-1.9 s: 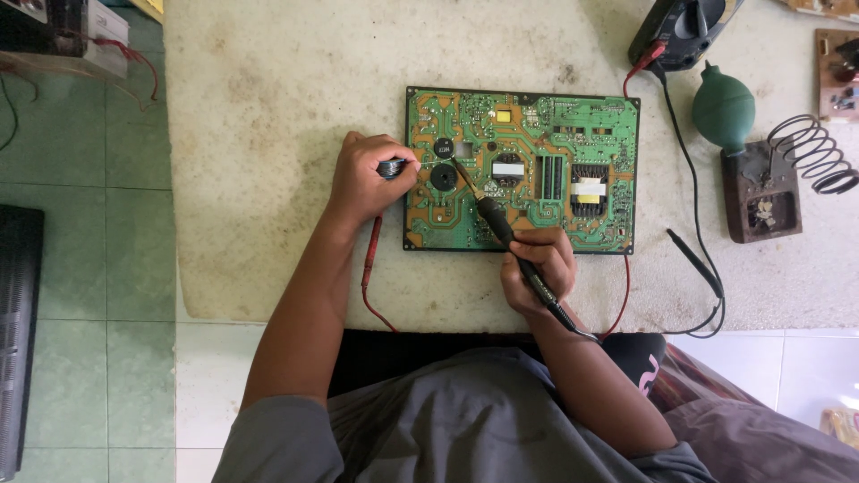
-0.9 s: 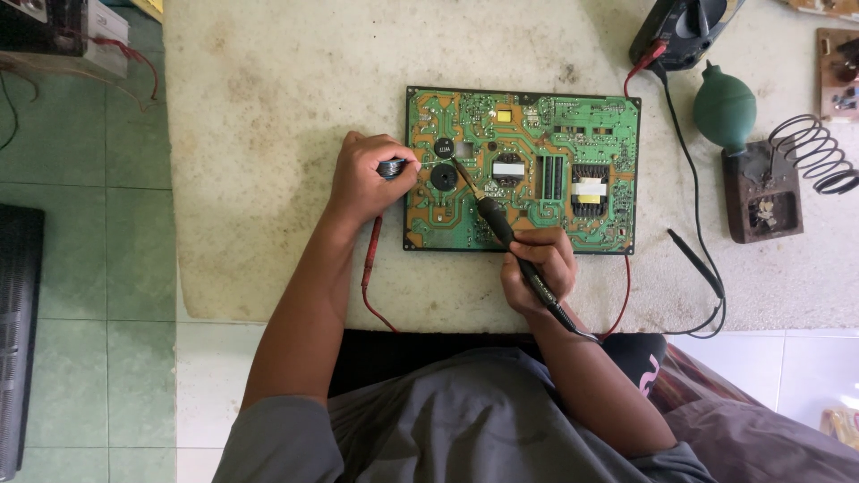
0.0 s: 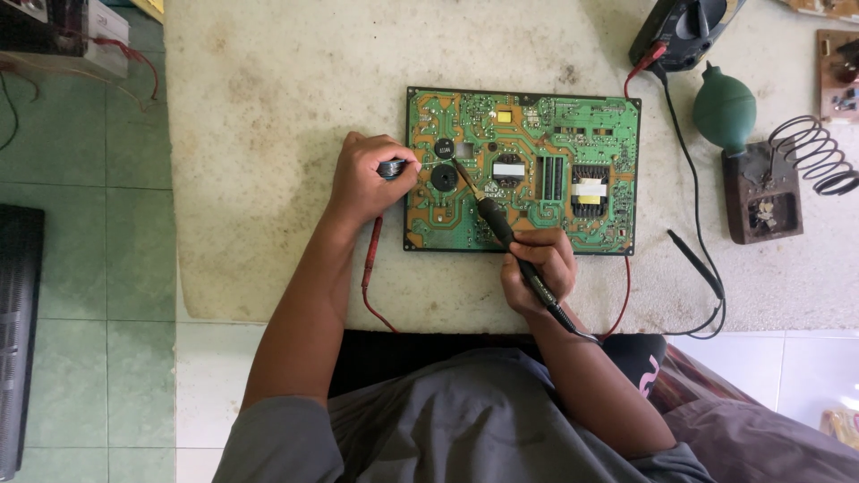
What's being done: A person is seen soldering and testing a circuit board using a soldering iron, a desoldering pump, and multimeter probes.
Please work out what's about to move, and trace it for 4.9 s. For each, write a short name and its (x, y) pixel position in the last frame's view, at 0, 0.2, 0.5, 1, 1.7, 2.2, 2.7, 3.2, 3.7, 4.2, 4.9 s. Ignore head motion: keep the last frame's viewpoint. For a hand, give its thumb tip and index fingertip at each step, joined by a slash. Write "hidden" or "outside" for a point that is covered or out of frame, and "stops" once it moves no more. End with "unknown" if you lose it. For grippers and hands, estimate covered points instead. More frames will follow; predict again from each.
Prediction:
black soldering iron: (511, 240) (523, 241) (546, 235) (601, 253) (596, 256) (600, 251) (589, 249) (568, 266) (562, 269) stops
blue and yellow solder spool: (391, 168) (389, 166) (384, 163) (384, 160) (368, 152) (459, 284) (472, 237) stops
left hand: (420, 164)/(416, 168) (420, 160)/(416, 166) (413, 158)/(412, 162) (414, 156)/(413, 158) (398, 148)/(398, 150) (482, 268)/(484, 275) (483, 213)/(481, 218) (479, 213)/(476, 216) stops
right hand: (511, 251)/(512, 250) (521, 253)/(526, 248) (560, 252)/(553, 236) (629, 282)/(622, 260) (626, 278)/(616, 260) (628, 277)/(620, 256) (587, 254)/(600, 255) (569, 271)/(576, 269) (564, 270)/(569, 271) stops

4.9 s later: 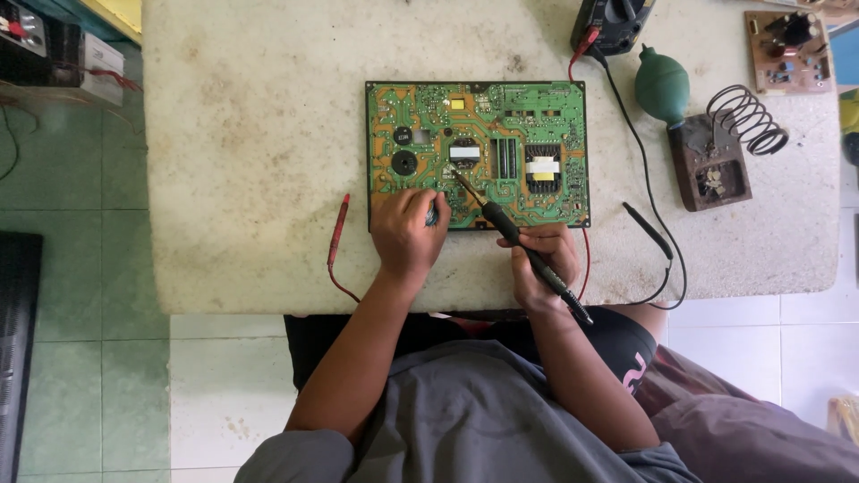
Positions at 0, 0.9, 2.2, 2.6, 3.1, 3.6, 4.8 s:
black soldering iron: (518, 241) (517, 242) (517, 241) (517, 241) (534, 243) (547, 240) (810, 190)
blue and yellow solder spool: (432, 213) (432, 212) (431, 214) (432, 214) (423, 222) (273, 173) (320, 100)
left hand: (437, 194)/(435, 197) (436, 194)/(435, 197) (435, 192)/(436, 197) (434, 193)/(435, 197) (453, 205)/(448, 207) (299, 171)/(294, 148) (338, 96)/(315, 71)
right hand: (517, 241)/(522, 240) (518, 243)/(522, 241) (516, 243)/(522, 242) (518, 242)/(522, 240) (535, 247)/(537, 245) (560, 250)/(558, 244) (823, 216)/(835, 215)

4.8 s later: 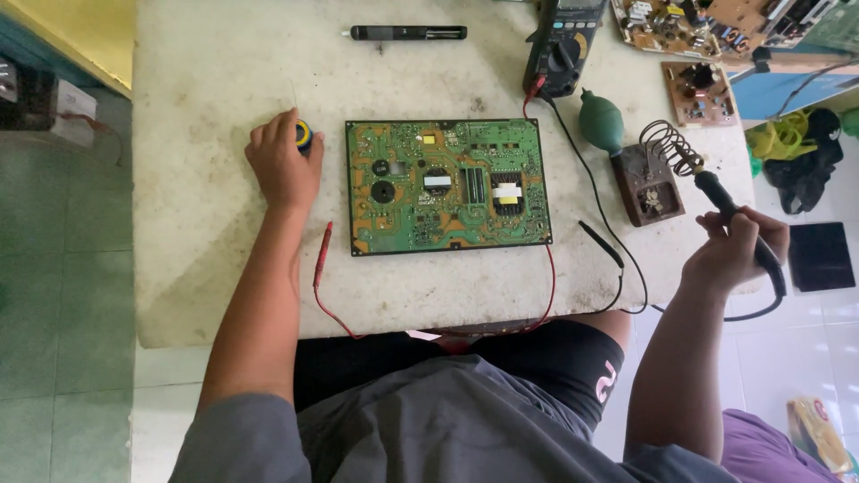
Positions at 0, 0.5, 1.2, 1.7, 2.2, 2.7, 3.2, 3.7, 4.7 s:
black soldering iron: (722, 201) (705, 185) (694, 188) stops
blue and yellow solder spool: (302, 137) (302, 136) (303, 136) (302, 137) (300, 137) (301, 113) stops
red multimeter probe: (322, 254) (322, 254) (322, 254) (322, 254) (322, 254) (322, 254) (322, 254) (319, 254) (342, 233)
black multimeter probe: (601, 243) (601, 243) (601, 243) (601, 243) (601, 243) (601, 243) (601, 243) (609, 235) (459, 228)
left hand: (318, 134)/(297, 112) (316, 133)/(297, 113) (315, 135)/(298, 114) (316, 134)/(297, 114) (309, 141)/(287, 107) (317, 118)/(287, 86) (309, 261)/(309, 227) (338, 248)/(331, 231) (358, 227)/(353, 221)
right hand: (736, 223)/(745, 222) (717, 200)/(724, 201) (701, 204)/(709, 200) (690, 200)/(706, 194) (661, 271)/(664, 245) (670, 317)/(669, 291) (565, 284)/(581, 265) (605, 229)/(614, 224) (451, 228)/(464, 226)

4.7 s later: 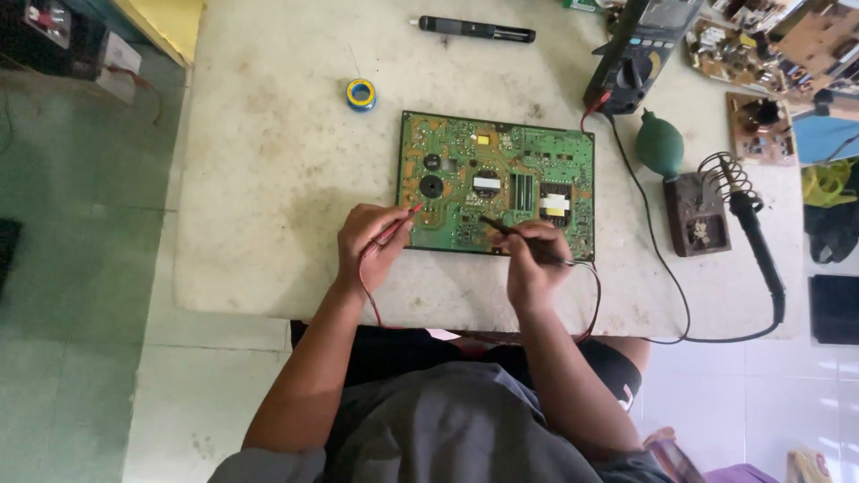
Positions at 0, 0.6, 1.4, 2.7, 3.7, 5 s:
black multimeter probe: (514, 236) (487, 235) (470, 244) stops
right hand: (504, 235)/(518, 235) (478, 231)/(485, 233) (462, 242)/(462, 246) stops

